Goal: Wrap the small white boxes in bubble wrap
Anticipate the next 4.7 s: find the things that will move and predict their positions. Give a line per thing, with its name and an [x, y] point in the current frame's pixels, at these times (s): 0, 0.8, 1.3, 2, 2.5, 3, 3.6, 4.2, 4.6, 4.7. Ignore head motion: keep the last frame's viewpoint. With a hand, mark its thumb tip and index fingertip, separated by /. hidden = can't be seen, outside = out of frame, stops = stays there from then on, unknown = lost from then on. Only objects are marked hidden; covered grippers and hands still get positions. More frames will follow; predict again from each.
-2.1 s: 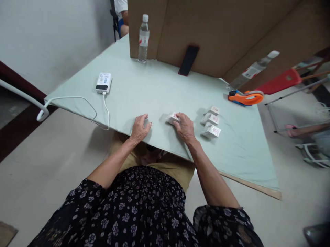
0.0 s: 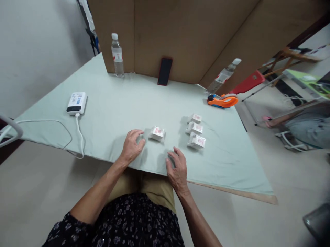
small white box: [158, 134] [159, 134] [159, 134] [158, 141] [159, 142] [159, 142] [159, 142] [162, 141] [240, 151] [236, 153]
clear bubble wrap sheet: [157, 134] [158, 134] [158, 135] [160, 132] [159, 138] [159, 133] [155, 134] [151, 133] [125, 107] [124, 106]
left hand: [142, 140]/[145, 134] [155, 132]/[156, 124] [157, 135]/[158, 123] [156, 128]/[156, 127] [153, 123]/[151, 127] [154, 134]/[148, 127] [140, 133]/[138, 134] [137, 133]/[137, 118] [114, 105]/[107, 96] [117, 103]/[107, 94]
right hand: [168, 159]/[167, 154] [164, 134]/[161, 130] [164, 126]/[161, 127] [172, 107]/[172, 107] [169, 135]/[168, 138] [170, 138]/[171, 134] [168, 157]/[160, 158] [158, 145]/[158, 135] [231, 149]/[239, 146] [229, 150]/[237, 149]

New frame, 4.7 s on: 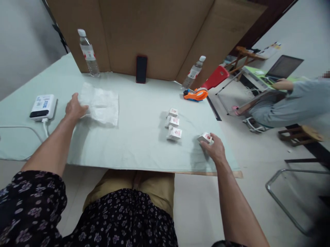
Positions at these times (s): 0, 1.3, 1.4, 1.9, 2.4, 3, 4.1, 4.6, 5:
small white box: [175, 134] [151, 147] [148, 143] [148, 142] [150, 146] [149, 149] [147, 142] [188, 140] [193, 144]
clear bubble wrap sheet: [173, 134] [152, 146] [149, 142] [148, 141] [152, 140] [149, 144] [149, 143] [110, 118] [104, 118]
left hand: [92, 102]/[79, 94] [149, 155]/[151, 130] [145, 150]/[150, 128] [146, 145]/[146, 126] [144, 147]/[149, 126] [149, 127]/[144, 134] [137, 137]/[138, 131] [92, 104]/[95, 101] [89, 117]/[92, 116]
right hand: [202, 137]/[208, 135] [161, 132]/[160, 136] [159, 126]/[158, 131] [155, 135]/[154, 127] [156, 119]/[156, 121] [153, 138]/[156, 139] [153, 152]/[150, 141] [187, 144]/[190, 135] [189, 137]/[191, 129]

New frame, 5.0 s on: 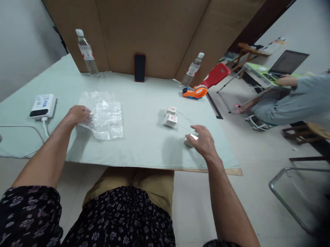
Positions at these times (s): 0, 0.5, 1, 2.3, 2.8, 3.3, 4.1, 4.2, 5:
small white box: [171, 120] [170, 124] [153, 144] [146, 148] [148, 143] [152, 142] [152, 142] [150, 152] hidden
clear bubble wrap sheet: [170, 121] [168, 124] [151, 144] [150, 139] [153, 137] [153, 138] [148, 144] [147, 143] [153, 146]
left hand: [88, 116]/[91, 115] [121, 124]/[118, 113] [151, 146]/[149, 131] [149, 126]/[148, 130] [152, 128]/[143, 119] [139, 128]/[135, 123] [137, 131]/[138, 133] [137, 131]/[138, 133] [145, 125]/[145, 125]
right hand: [187, 135]/[189, 127] [170, 128]/[172, 121] [156, 148]/[158, 137] [152, 134]/[158, 132] [162, 131]/[162, 135] [170, 130]/[170, 127] [151, 147]/[151, 146] [147, 153]/[148, 143] [171, 128]/[176, 119]

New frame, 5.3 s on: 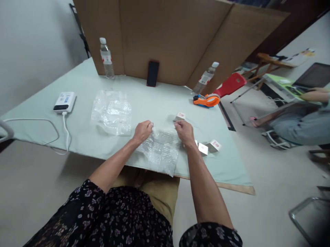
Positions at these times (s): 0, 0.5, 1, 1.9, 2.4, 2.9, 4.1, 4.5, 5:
small white box: [180, 117] [180, 117] [181, 118] [157, 144] [160, 150] [160, 142] [157, 150] stops
clear bubble wrap sheet: [159, 148] [116, 126] [107, 124] stops
clear bubble wrap sheet: [179, 118] [179, 118] [180, 119] [157, 144] [158, 149] [161, 140] [159, 140] [160, 143] [160, 140]
left hand: [151, 124]/[152, 129] [105, 106]/[103, 108] [101, 109]/[95, 105] [157, 145]/[155, 130] [162, 149]/[159, 134] [157, 146]/[161, 128] [151, 128]/[148, 131] [158, 123]/[157, 127] [153, 132]/[146, 124]
right hand: [174, 123]/[173, 123] [186, 123]/[185, 122] [178, 121]/[183, 113] [191, 144]/[189, 136] [162, 145]/[161, 145] [167, 123]/[166, 128] unknown

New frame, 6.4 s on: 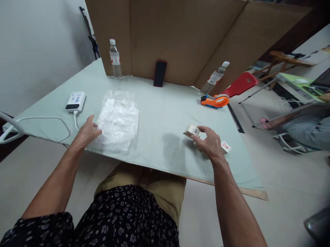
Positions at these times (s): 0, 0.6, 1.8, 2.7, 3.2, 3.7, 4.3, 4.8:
clear bubble wrap sheet: [118, 126] [112, 119] stops
smartphone in red case: [160, 74] [160, 74] [162, 74] [172, 105] [170, 103] [170, 99] [167, 79] [170, 73]
left hand: [101, 130]/[94, 115] [124, 132]/[121, 124] [160, 78]/[160, 77] [165, 109]/[167, 106] [164, 106]/[167, 105] [165, 102]/[167, 102] [163, 83]/[165, 81] [167, 76]/[168, 75]
right hand: [191, 134]/[195, 128] [172, 149]/[171, 145] [177, 152]/[175, 149] [174, 116]/[180, 108] [171, 114]/[178, 106] [176, 113]/[179, 107] [174, 122]/[175, 116] [175, 123]/[174, 117]

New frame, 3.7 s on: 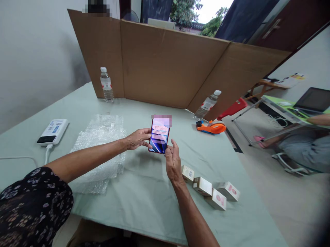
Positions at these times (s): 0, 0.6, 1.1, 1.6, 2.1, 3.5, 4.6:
small white box: [188, 174] [188, 174] [188, 174] [188, 174] [188, 174] [188, 174] [144, 183]
clear bubble wrap sheet: [95, 156] [95, 156] [95, 156] [95, 156] [95, 156] [140, 169] [142, 179]
smartphone in red case: [160, 134] [157, 106] [161, 98] stops
left hand: [155, 136]/[157, 134] [154, 109]/[156, 106] [159, 101]/[160, 99] [155, 102]/[156, 100] [130, 171]/[133, 162] [111, 161]/[111, 150] [129, 205]/[137, 204]
right hand: [167, 149]/[171, 139] [167, 156]/[167, 148] [168, 158]/[166, 150] [167, 157]/[164, 151] [157, 156]/[157, 151] [164, 177]/[164, 167] [148, 183]/[148, 176]

